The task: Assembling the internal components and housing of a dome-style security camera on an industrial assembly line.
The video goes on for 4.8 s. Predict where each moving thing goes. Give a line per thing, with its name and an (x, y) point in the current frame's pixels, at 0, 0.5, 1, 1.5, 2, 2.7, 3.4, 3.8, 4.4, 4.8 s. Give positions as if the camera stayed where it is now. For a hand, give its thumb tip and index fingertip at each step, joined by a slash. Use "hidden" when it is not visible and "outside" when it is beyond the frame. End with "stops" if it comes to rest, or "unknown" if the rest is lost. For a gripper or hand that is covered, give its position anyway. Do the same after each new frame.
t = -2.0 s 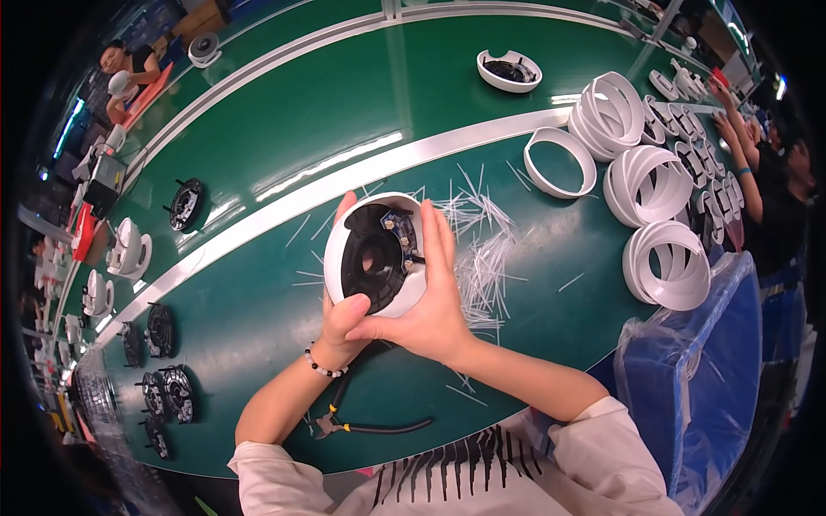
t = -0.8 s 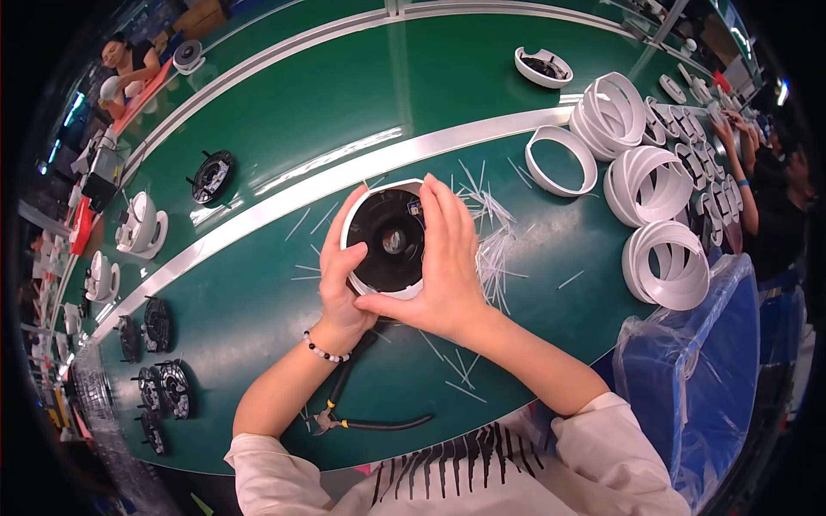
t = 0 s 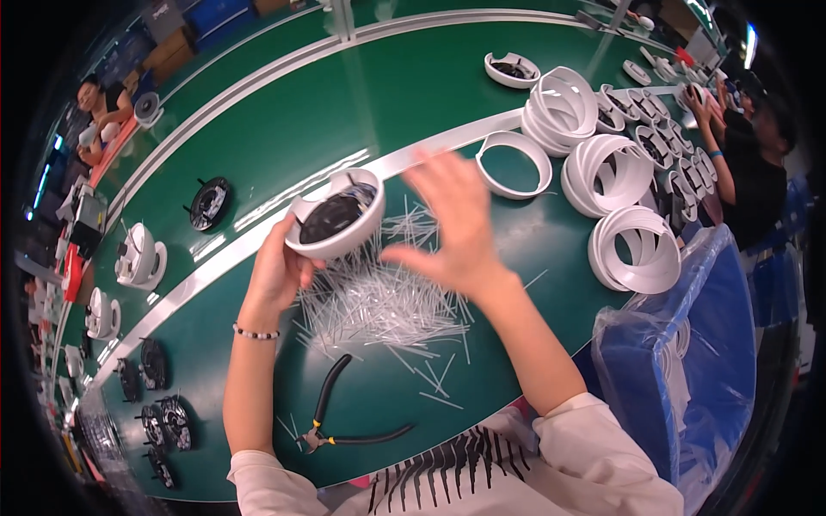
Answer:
white plastic housing ring: (336, 215) (272, 134) (269, 164) stops
black disc with circuit board: (336, 213) (264, 138) (262, 165) stops
white plastic housing ring: (514, 165) (519, 165) (340, 296) (304, 404) (251, 397) (316, 279) (325, 279) (306, 300) (303, 304) (315, 302)
black disc with circuit board: (209, 204) (209, 204) (238, 184) (230, 232) (223, 254) (305, 285) (305, 287) (300, 294) (309, 298) (324, 298)
left hand: (288, 211)/(321, 222) (323, 115)/(327, 133) (232, 182)/(222, 169) (231, 223)/(231, 198) (237, 234)/(237, 206) (278, 244)/(329, 228) (271, 258)/(324, 235) (264, 265)/(313, 236) (242, 262)/(321, 237) (251, 263)/(336, 244)
right hand: (403, 242)/(419, 179) (516, 194)/(522, 189) (372, 353)/(370, 345) (341, 443)/(314, 428) (320, 433)/(276, 300) (319, 333)/(377, 205) (330, 340)/(360, 210) (325, 356)/(334, 230) (330, 361)/(318, 241) (346, 356)/(331, 228)

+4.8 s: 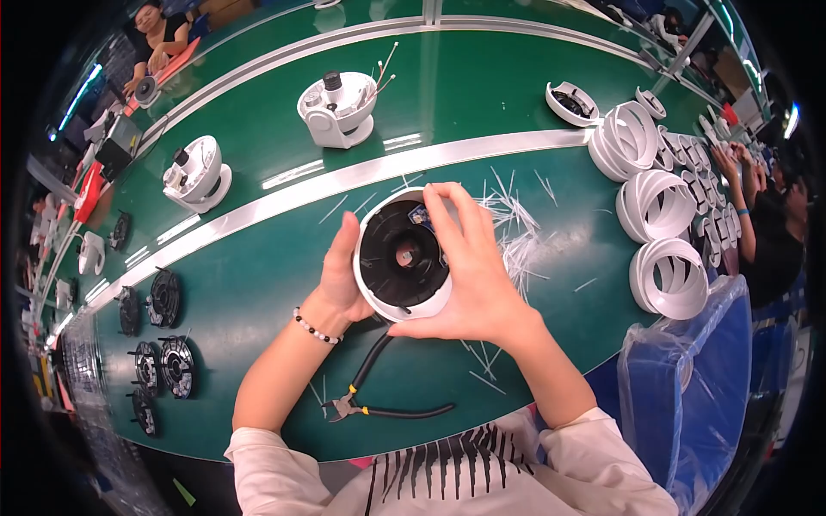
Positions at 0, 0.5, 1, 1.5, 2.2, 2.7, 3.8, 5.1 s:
white plastic housing ring: (405, 254) (403, 239) (455, 185) (492, 104) (555, 103) stops
black disc with circuit board: (404, 254) (402, 238) (449, 176) (486, 106) (526, 101) stops
black and yellow cutting pliers: (363, 401) (363, 401) (363, 401) (362, 399) (362, 395) (510, 247) (552, 76) (531, 45)
left hand: (334, 203)/(423, 206) (349, 192)/(413, 192) (418, 144)/(444, 161) (469, 92)/(455, 100) (222, 157)/(407, 133) (451, 209)/(457, 86) (516, 64)/(504, 54) (429, 61)/(451, 55)
right hand: (407, 319)/(434, 187) (401, 306)/(432, 182) (475, 275)/(493, 215) (419, 411)/(367, 343) (427, 395)/(364, 364) (537, 232)/(521, 209) (567, 94)/(567, 83) (554, 65)/(547, 43)

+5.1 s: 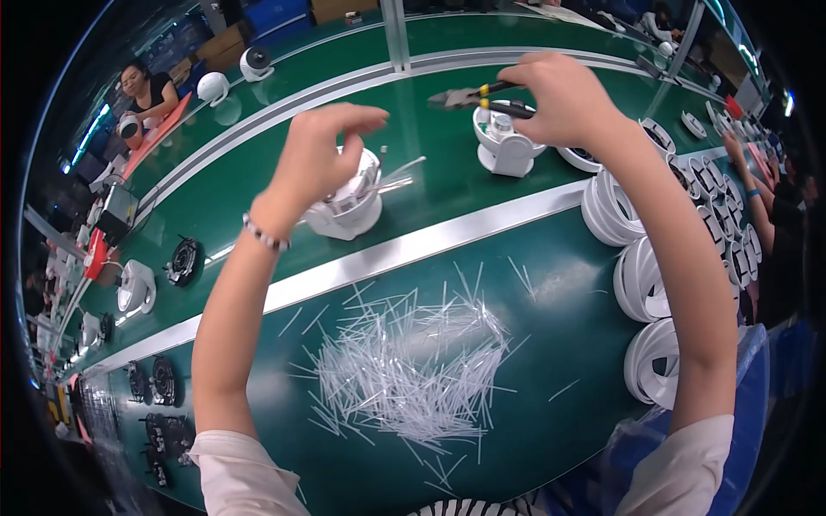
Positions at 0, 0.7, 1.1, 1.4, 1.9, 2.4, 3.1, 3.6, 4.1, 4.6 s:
black and yellow cutting pliers: (485, 97) (456, 130) (446, 133) (458, 144) (485, 129) (451, 77) (284, 159) (324, 168) (237, 269) (293, 253)
black disc with circuit board: (185, 261) (185, 261) (185, 261) (185, 261) (185, 261) (206, 246) (200, 346) (204, 331) stops
white camera body with lens and wires: (136, 288) (136, 288) (136, 288) (136, 288) (136, 288) (136, 288) (136, 288) (211, 217) (260, 254) (276, 280)
left hand: (359, 147)/(385, 133) (382, 153)/(379, 153) (397, 151)/(395, 151) (413, 149)/(415, 150) (439, 156)/(440, 149) (268, 236)/(255, 213) (218, 320)/(200, 314) (201, 233)/(207, 226) (233, 325)/(215, 280) (261, 355)/(238, 300)
right hand: (523, 115)/(512, 86) (492, 142)/(477, 112) (492, 137)/(480, 116) (493, 146)/(487, 127) (521, 137)/(514, 119) (495, 96)/(484, 65) (338, 160)/(310, 125) (382, 165)/(340, 121) (299, 277)/(244, 225) (362, 262)/(319, 215)

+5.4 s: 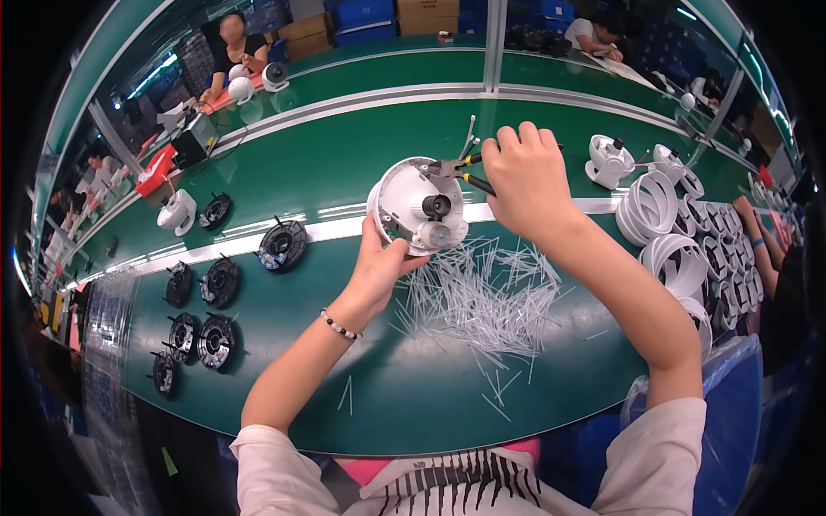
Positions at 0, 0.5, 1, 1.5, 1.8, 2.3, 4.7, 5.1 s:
black and yellow cutting pliers: (467, 169) (476, 182) (511, 158) (527, 168) (559, 174) (676, 232) (513, 269) (524, 269)
white camera body with lens and wires: (417, 206) (440, 208) (362, 175) (396, 143) (568, 165) stops
black disc with circuit board: (216, 212) (216, 212) (216, 212) (216, 212) (216, 212) (251, 203) (284, 246) (284, 246)
white camera body with lens and wires: (177, 213) (177, 213) (177, 213) (177, 213) (177, 213) (177, 213) (448, 223) (454, 231)
left hand: (405, 243)/(392, 205) (415, 247)/(404, 211) (399, 201)/(361, 164) (416, 157)/(420, 150) (360, 155)/(354, 168) (268, 225)/(264, 213) (414, 260)/(416, 229) (418, 265)/(421, 229)
right hand: (512, 181)/(503, 163) (515, 194)/(507, 182) (547, 169)/(536, 132) (557, 179)/(546, 141) (577, 185)/(573, 147) (661, 249)/(668, 223) (514, 291)/(470, 299) (523, 285)/(488, 298)

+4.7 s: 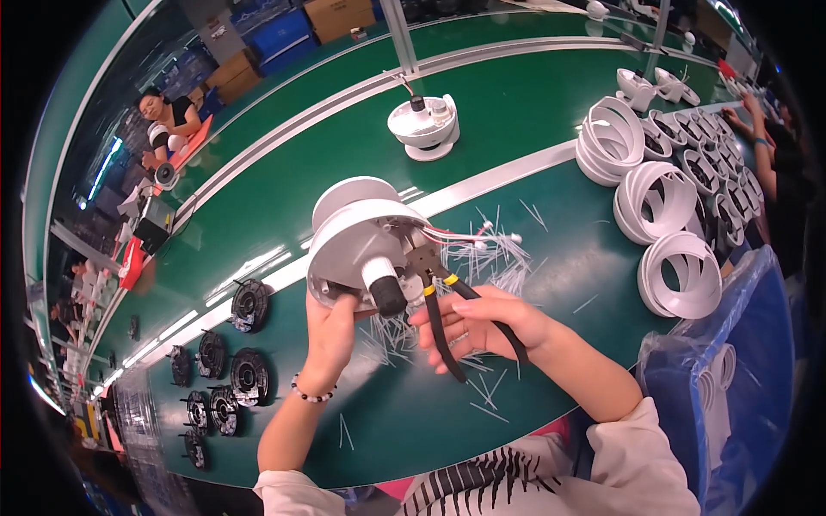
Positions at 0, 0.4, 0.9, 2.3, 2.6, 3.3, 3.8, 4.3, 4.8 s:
black and yellow cutting pliers: (440, 285) (453, 280) (460, 276) (411, 456) (397, 436) (415, 439) stops
white camera body with lens and wires: (368, 248) (392, 247) (385, 226) (527, 107) stops
white plastic housing ring: (683, 275) (683, 275) (683, 275) (683, 275) (683, 275) (683, 275) (680, 274) (700, 250) (516, 291)
left hand: (354, 292)/(349, 257) (364, 293)/(355, 255) (364, 266)/(355, 231) (329, 494)/(218, 421) outside (322, 445)/(305, 422) (393, 423)/(353, 391) (378, 439)/(355, 409) (356, 435)/(309, 394)
right hand: (454, 305)/(414, 322) (466, 292)/(434, 315) (466, 297)/(445, 311) (441, 457)/(414, 435) (427, 446)/(401, 424) (451, 404)/(450, 378) (690, 255)/(707, 230) (735, 222)/(738, 222) (560, 229)/(546, 218)

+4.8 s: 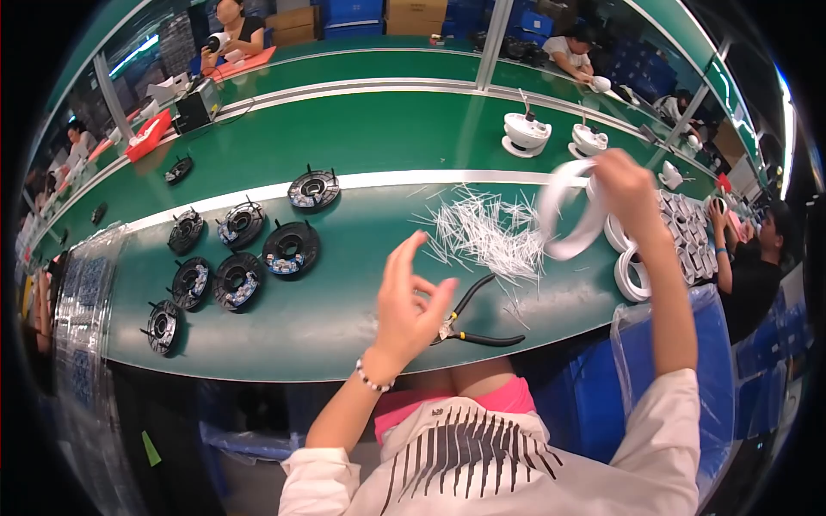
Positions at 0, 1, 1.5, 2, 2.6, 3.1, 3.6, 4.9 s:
black disc with circuit board: (314, 191) (314, 191) (288, 200) (316, 210) (477, 197) (485, 217) (478, 221) (474, 222)
white plastic housing ring: (572, 209) (524, 216) (520, 218) (516, 221) (501, 207) (491, 221) (481, 227) (472, 231)
left hand: (446, 284)/(419, 239) (522, 254)/(518, 250) (293, 189)/(285, 174) (319, 195)/(296, 190) (448, 193)/(447, 189) (456, 200)/(483, 202) (444, 196)/(476, 202) (445, 199)/(474, 201)
right hand: (601, 181)/(598, 172) (531, 247)/(539, 176) unknown

